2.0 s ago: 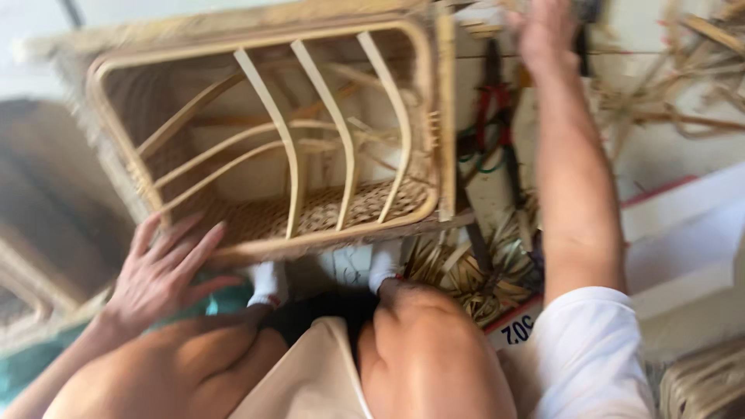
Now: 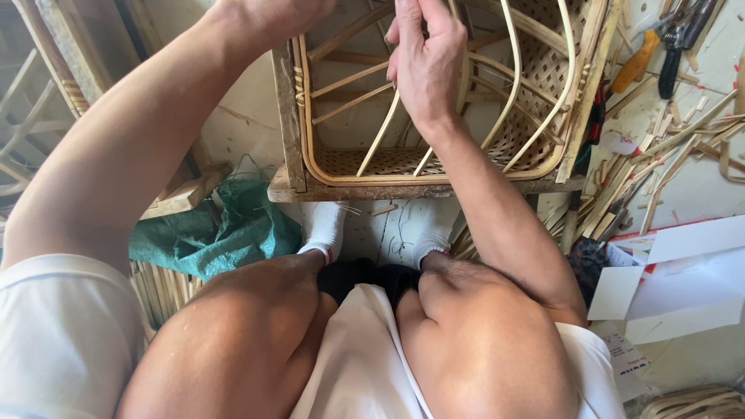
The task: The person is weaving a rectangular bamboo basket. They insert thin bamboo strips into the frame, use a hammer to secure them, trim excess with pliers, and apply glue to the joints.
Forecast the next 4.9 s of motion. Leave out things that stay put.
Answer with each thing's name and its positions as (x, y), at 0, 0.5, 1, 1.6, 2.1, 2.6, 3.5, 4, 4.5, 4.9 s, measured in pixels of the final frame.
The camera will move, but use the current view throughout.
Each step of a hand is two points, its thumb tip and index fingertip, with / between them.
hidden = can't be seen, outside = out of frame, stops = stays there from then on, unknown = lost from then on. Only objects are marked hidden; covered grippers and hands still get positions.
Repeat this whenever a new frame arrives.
rectangular bamboo basket in wooden mold: (442, 64) (442, 64) (442, 64) (423, 108) (425, 120) (427, 117) (419, 103) (426, 106) (428, 118) (420, 100)
hammer with dark handle: (602, 237) (602, 237) (602, 237) (573, 208) (596, 252) (452, 248) (530, 238) (573, 215) (646, 110) (663, 65)
thin curved bamboo strip: (396, 99) (409, 91) (384, 100) stops
right hand: outside/(388, 11) (401, 3)/(399, 37) (711, 103)/(687, 118) (558, 198)/(561, 197) (575, 275)/(576, 268) (465, 265)/(466, 235) (534, 260)/(543, 237) (558, 231)/(565, 209) (605, 134)/(604, 83) (617, 110)/(603, 73)

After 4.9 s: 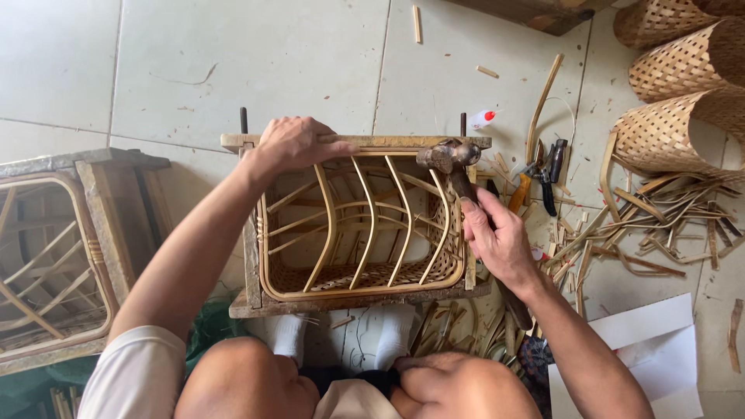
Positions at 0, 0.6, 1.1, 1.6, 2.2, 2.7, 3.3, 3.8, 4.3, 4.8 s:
rectangular bamboo basket in wooden mold: (359, 223) (360, 225) (353, 214) (360, 209) (363, 211) (371, 219) (372, 202) (373, 204) (369, 203) (352, 209)
hammer with dark handle: (461, 184) (452, 186) (436, 166) (371, 151) (328, 151) (302, 153) (269, 175) (269, 178) (275, 241) (469, 145)
left hand: (351, 153)/(323, 152) (352, 154)/(323, 158) (339, 111)/(305, 144) (338, 110)/(310, 148) (293, 257)/(230, 211) (282, 265)/(251, 221) (284, 261)/(251, 221) (290, 262)/(254, 222) (301, 289)/(252, 252) (318, 315)/(311, 272)
right hand: (469, 210)/(459, 193) (463, 212)/(454, 198) (445, 193)/(439, 178) (381, 174)/(375, 149) (347, 170)/(338, 149) (316, 153)/(310, 145) (291, 187)/(282, 164) (291, 196)/(279, 169) (294, 260)/(278, 229) (475, 159)/(468, 144)

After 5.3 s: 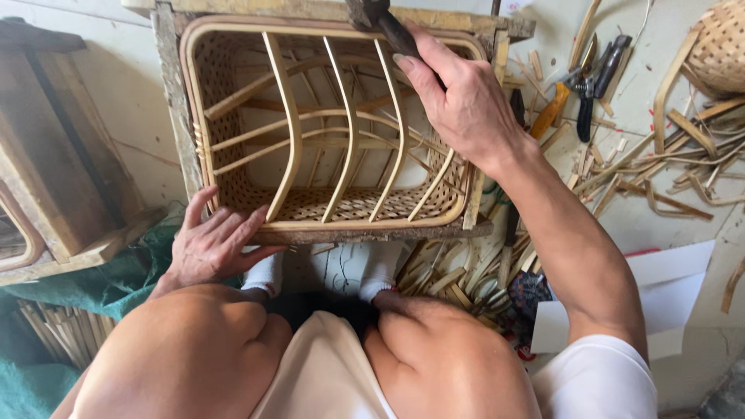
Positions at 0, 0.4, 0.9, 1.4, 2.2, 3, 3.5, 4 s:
rectangular bamboo basket in wooden mold: (332, 122) (335, 123) (325, 109) (322, 82) (334, 123) (349, 139) (357, 143) (347, 135)
hammer with dark handle: (398, 37) (401, 38) (562, 63) (542, 77) (487, 194) (420, 270) (403, 265) (376, 268)
left hand: (279, 245)/(266, 206) (279, 244)/(265, 206) (253, 228)/(248, 189) (238, 148)/(187, 94) (230, 148)/(213, 98) (264, 206)/(246, 162) (260, 206)/(251, 161) (242, 207)/(240, 164)
right hand: (404, 65)/(400, 26) (416, 69)/(410, 33) (527, 58)/(545, 53) (522, 92)/(522, 91) (475, 218)/(474, 211) (426, 281)/(427, 258) (415, 275)/(414, 248) (389, 285)/(378, 258)

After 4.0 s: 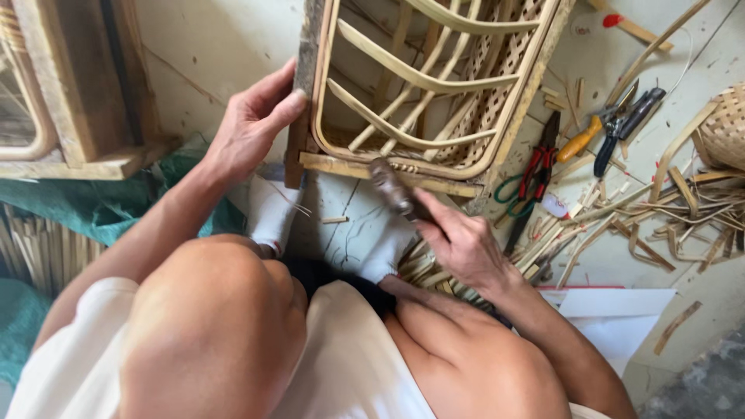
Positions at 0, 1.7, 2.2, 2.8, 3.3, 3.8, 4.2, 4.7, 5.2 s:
rectangular bamboo basket in wooden mold: (425, 64) (423, 14) (411, 17) (401, 17) (408, 32) (418, 50) (431, 56) (419, 40) (423, 57)
hammer with dark handle: (413, 207) outside (575, 26) (615, 35) (500, 177) (432, 232) (484, 238) (464, 214) (455, 237)
left hand: (296, 104)/(300, 64) (314, 126)/(281, 43) (297, 123)/(270, 31) (302, 163)/(317, 123) (294, 156)/(347, 147) (291, 99)/(278, 39) (330, 150)/(340, 121) (364, 167)/(423, 162) (353, 185)/(411, 176)
right hand: (420, 228)/(421, 195) outside outside (610, 15)/outside (494, 191)/(507, 162) (442, 243)/(453, 210) (485, 247)/(499, 226) (453, 229)/(469, 219) (516, 186)/(553, 168)

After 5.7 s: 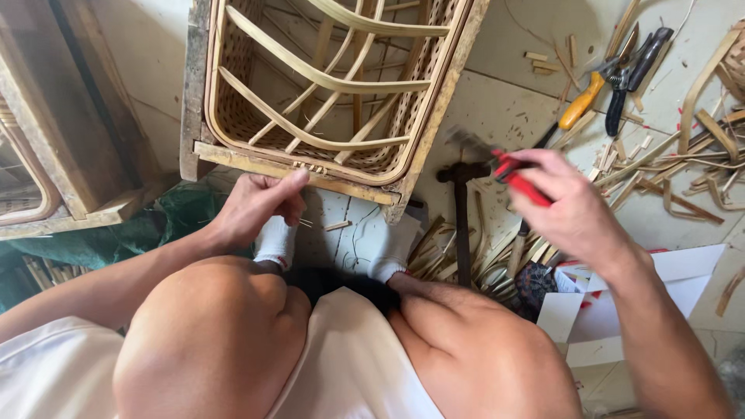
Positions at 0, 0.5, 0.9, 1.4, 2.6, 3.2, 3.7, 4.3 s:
rectangular bamboo basket in wooden mold: (332, 70) (275, 68) (256, 71) (257, 73) (257, 77) (232, 74) (210, 58) (230, 59)
red and black pliers: (503, 166) (346, 152) (319, 146) (343, 151) (266, 175) (242, 168) (217, 158) (170, 162)
left hand: (305, 183)/(300, 211) (307, 171)/(305, 200) (302, 170)/(306, 177) (282, 171)/(286, 197) (237, 164)/(250, 186) (238, 162)/(249, 176) (231, 157)/(241, 180) (233, 164)/(248, 174)
right hand: (514, 196)/(509, 174) (431, 167)/(422, 154) (402, 157)/(412, 141) (432, 175)/(422, 159) (380, 201)/(379, 174) (358, 192)/(363, 173) (338, 181)/(349, 163) (317, 184)/(323, 155)

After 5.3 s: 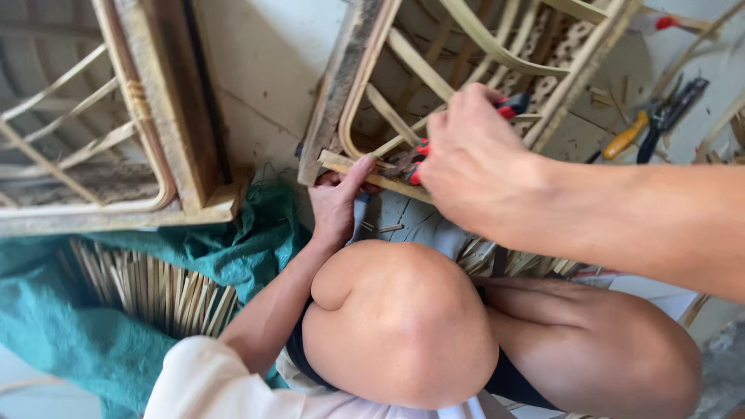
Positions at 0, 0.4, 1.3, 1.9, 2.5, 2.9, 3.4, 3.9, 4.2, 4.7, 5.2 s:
rectangular bamboo basket in wooden mold: (471, 70) (478, 64) (471, 46) (479, 39) (465, 32) (455, 28) (483, 38) (481, 41) (473, 31) (481, 55) (477, 49)
red and black pliers: (425, 161) (433, 142) outside outside outside outside (701, 102) (544, 133) (544, 133) (544, 133) hidden
small glue bottle with red cap: (650, 21) (650, 21) (650, 21) (650, 21) (650, 21) (650, 21) (650, 21) (650, 21) (641, 48) outside outside
left hand: (366, 163)/(367, 164) (344, 191)/(330, 192) outside outside outside outside outside (353, 121)/(318, 43) (343, 113)/(312, 57) (351, 134)/(330, 77) (353, 134)/(331, 77)
right hand: (462, 183)/(473, 164) (466, 175)/(472, 151) outside outside outside outside (658, 120)/(638, 132) (563, 108)/(564, 119) (609, 33)/(616, 41) outside outside

